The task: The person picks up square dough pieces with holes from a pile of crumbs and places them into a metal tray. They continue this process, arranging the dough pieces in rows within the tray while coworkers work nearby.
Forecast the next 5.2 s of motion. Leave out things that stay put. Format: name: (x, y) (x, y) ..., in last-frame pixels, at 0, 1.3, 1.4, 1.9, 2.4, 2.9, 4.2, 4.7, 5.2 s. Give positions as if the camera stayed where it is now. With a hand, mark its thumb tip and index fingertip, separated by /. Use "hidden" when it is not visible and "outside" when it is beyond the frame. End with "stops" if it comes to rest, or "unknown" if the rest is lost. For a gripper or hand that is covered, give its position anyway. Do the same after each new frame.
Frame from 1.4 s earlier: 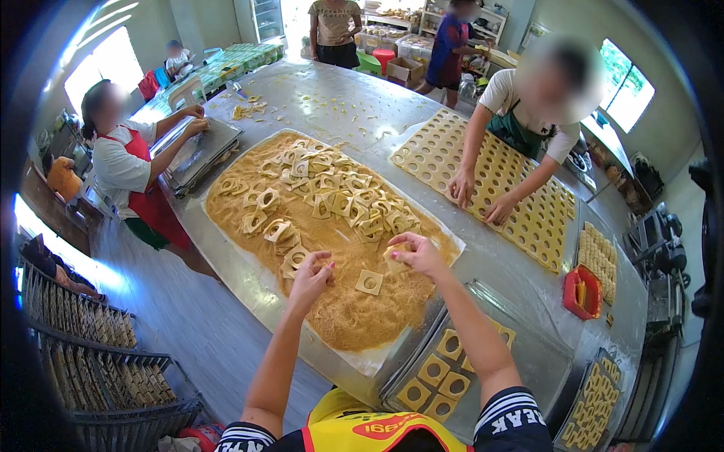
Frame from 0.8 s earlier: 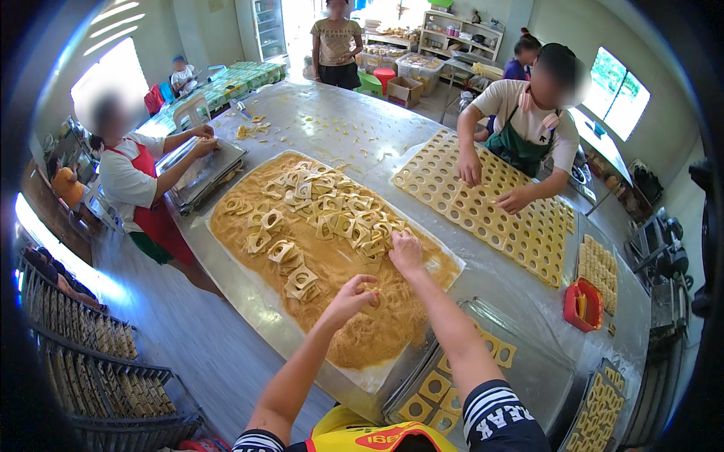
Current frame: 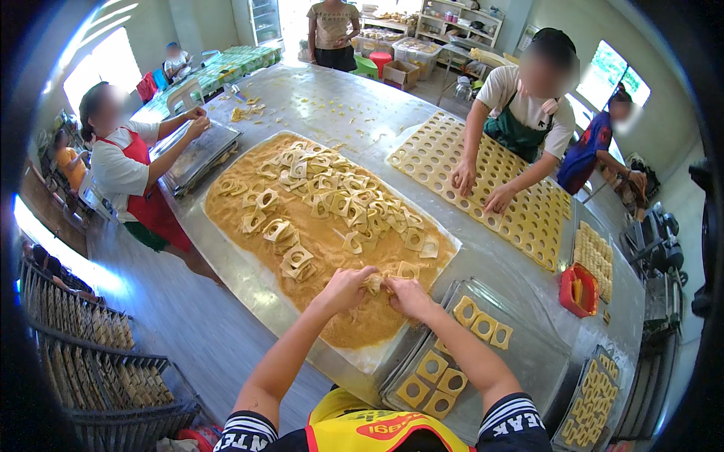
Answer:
stack of square dough pieces with holes: (371, 282) (333, 286) (333, 285) (337, 293) (342, 289) (358, 240) (337, 277) (316, 274) (337, 267)
stack of square dough pieces with holes: (390, 284) (376, 289) (371, 290) (369, 288) (366, 283) (429, 247) (372, 281) (388, 263) (384, 272)
left hand: (362, 289)/(375, 267) (343, 288)/(338, 267) (341, 290)/(337, 270) (350, 307)/(356, 282) (350, 303)/(346, 275) (370, 250)/(360, 227) (343, 282)/(342, 259) (328, 277)/(317, 257) (349, 274)/(343, 253)
right hand: (392, 291)/(385, 282) (375, 294)/(377, 283) (377, 289)/(377, 282) (380, 297)/(368, 288) (368, 289)/(368, 276) (423, 250)/(427, 236) (368, 287)/(369, 269) (383, 268)/(383, 254) (376, 274)/(379, 259)

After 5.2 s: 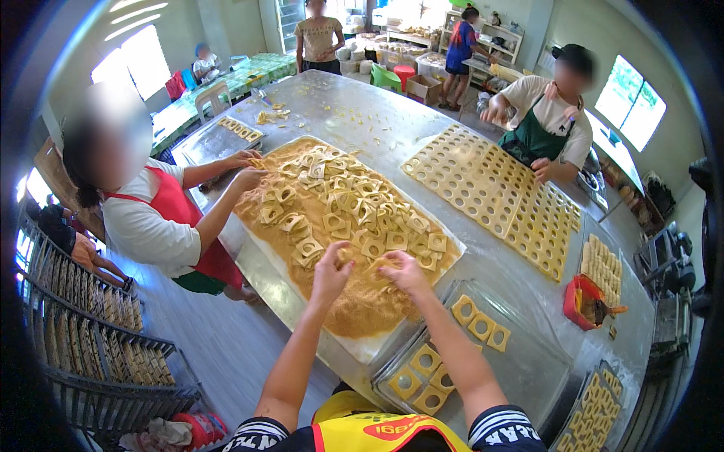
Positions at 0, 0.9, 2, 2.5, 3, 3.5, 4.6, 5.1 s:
stack of square dough pieces with holes: (342, 259) (331, 265) (316, 274) (265, 207) (289, 221) stops
stack of square dough pieces with holes: (387, 268) (415, 248) (380, 260) (301, 244) stops
stack of sugar-coated dough squares: hidden hidden hidden hidden hidden (397, 294) (366, 286) (283, 252)
stack of sugar-coated dough squares: hidden hidden hidden hidden hidden (400, 262) (381, 283) (357, 236)
left hand: (353, 266)/(349, 246) (338, 258)/(333, 245) (324, 269)/(321, 259) (267, 207)/(265, 186) (269, 218)/(269, 188) (392, 295)/(396, 284) (368, 292)/(364, 285) (287, 249)/(286, 248)
right hand: (379, 270)/(383, 256) (409, 238)/(412, 230) (378, 254)/(378, 243) (307, 266)/(294, 258) (347, 260)/(339, 250) (406, 268)/(398, 259) (387, 286)/(385, 278) (354, 238)/(353, 222)

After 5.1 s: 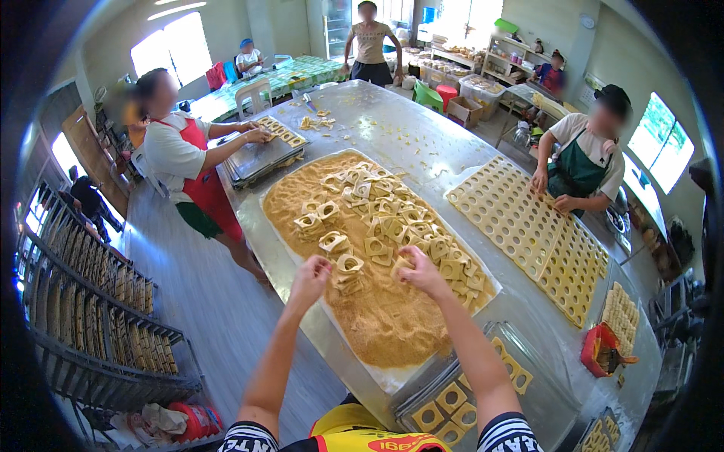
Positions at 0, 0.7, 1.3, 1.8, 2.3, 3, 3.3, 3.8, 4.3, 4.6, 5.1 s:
stack of sugar-coated dough squares: (325, 271) (341, 252) (372, 337) (387, 301) (398, 286) (391, 304) (392, 299) (393, 316) (417, 280) (435, 256) (394, 285)
stack of sugar-coated dough squares: (403, 266) (374, 248) (405, 309) (429, 289) (412, 286) (429, 298) (437, 296) (394, 293) (477, 285) (442, 309) (480, 274)
left hand: (330, 269)/(328, 267) (345, 253)/(348, 246) (374, 337)/(377, 328) (395, 307)/(391, 296) (399, 289)/(403, 275) (385, 301)/(397, 292) (393, 299)/(398, 291) (398, 320)/(393, 308) (421, 272)/(419, 267) (433, 263)/(438, 250) (395, 287)/(396, 269)
right hand: (399, 268)/(400, 251) (377, 255)/(372, 246) (412, 306)/(408, 299) (426, 293)/(424, 281) (413, 289)/(414, 278) (430, 291)/(429, 286) (431, 288)/(431, 279) (395, 301)/(390, 286) (467, 289)/(471, 277) (442, 314)/(440, 300) (469, 278)/(473, 269)

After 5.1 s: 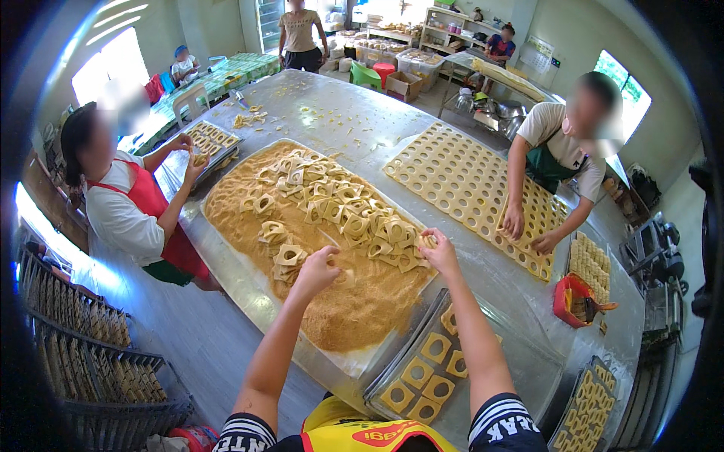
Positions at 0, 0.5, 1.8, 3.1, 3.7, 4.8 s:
stack of sugar-coated dough squares: (337, 268) (337, 287) (254, 222) (248, 226) stops
stack of sugar-coated dough squares: (427, 242) (373, 285) (271, 229) stops
bunch of square dough pieces: hidden hidden hidden hidden (335, 269) (360, 301)
left hand: (339, 269)/(338, 251) (342, 299)/(346, 280) (248, 213)/(250, 187) (320, 338)/(326, 327) (332, 296)/(327, 283) (323, 301)/(323, 287)
right hand: (417, 249)/(419, 239) (374, 302)/(369, 283) (284, 244)/(272, 233) (359, 250)/(372, 251) (344, 280)/(333, 268) (371, 304)/(363, 293)

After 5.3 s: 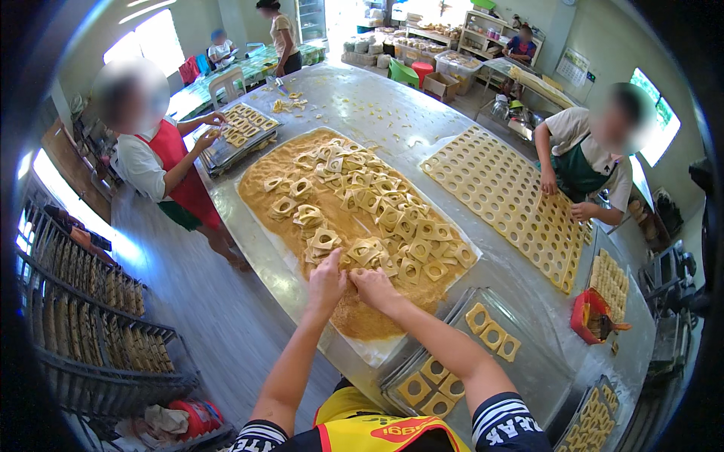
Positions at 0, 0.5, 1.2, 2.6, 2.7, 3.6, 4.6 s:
bunch of square dough pieces: (342, 272) (346, 269) (373, 293) (335, 277) (337, 271) (364, 249) (338, 278)
bunch of square dough pieces: (356, 276) (414, 270) (440, 252) (360, 251) (364, 243) (390, 267) (361, 278)
left hand: (342, 270)/(338, 249) (353, 274)/(349, 257) (372, 301)/(377, 281) (345, 284)/(343, 263) (344, 276)/(339, 258) (361, 259)/(360, 229) (338, 275)/(331, 261)
right hand: (360, 284)/(351, 275) (406, 278)/(407, 266) (431, 254)/(435, 244) (360, 263)/(352, 246) (359, 261)/(354, 243) (383, 274)/(384, 259) (361, 282)/(358, 270)

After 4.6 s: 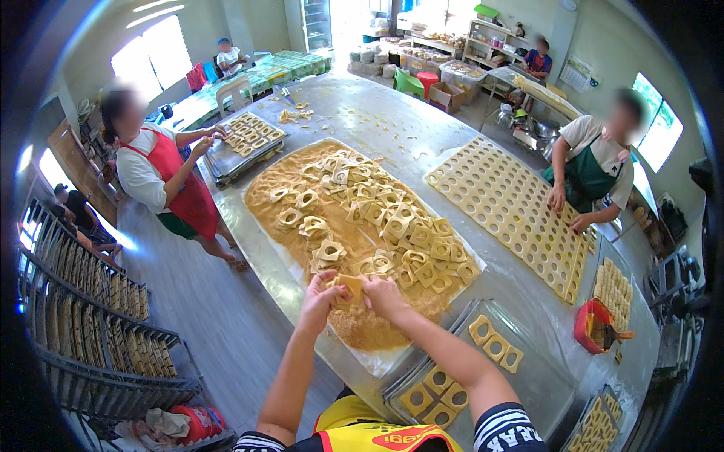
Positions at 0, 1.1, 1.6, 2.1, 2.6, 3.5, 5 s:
bunch of square dough pieces: (342, 289) (368, 288) (359, 283) (272, 191) (290, 209) (290, 209) hidden
bunch of square dough pieces: (364, 289) (405, 287) (397, 272) (288, 202) (301, 231) (312, 228) (312, 228)
left hand: (342, 286)/(335, 272) (367, 299)/(367, 273) (363, 280)/(367, 270) (271, 190)/(273, 171) (278, 193)/(280, 166) (371, 262)/(373, 260) (364, 253)/(361, 250)
right hand: (365, 293)/(362, 281) (401, 293)/(400, 280) (398, 270)/(395, 260) (290, 212)/(286, 192) (307, 235)/(298, 223) (415, 256)/(414, 249) (394, 264)/(395, 254)

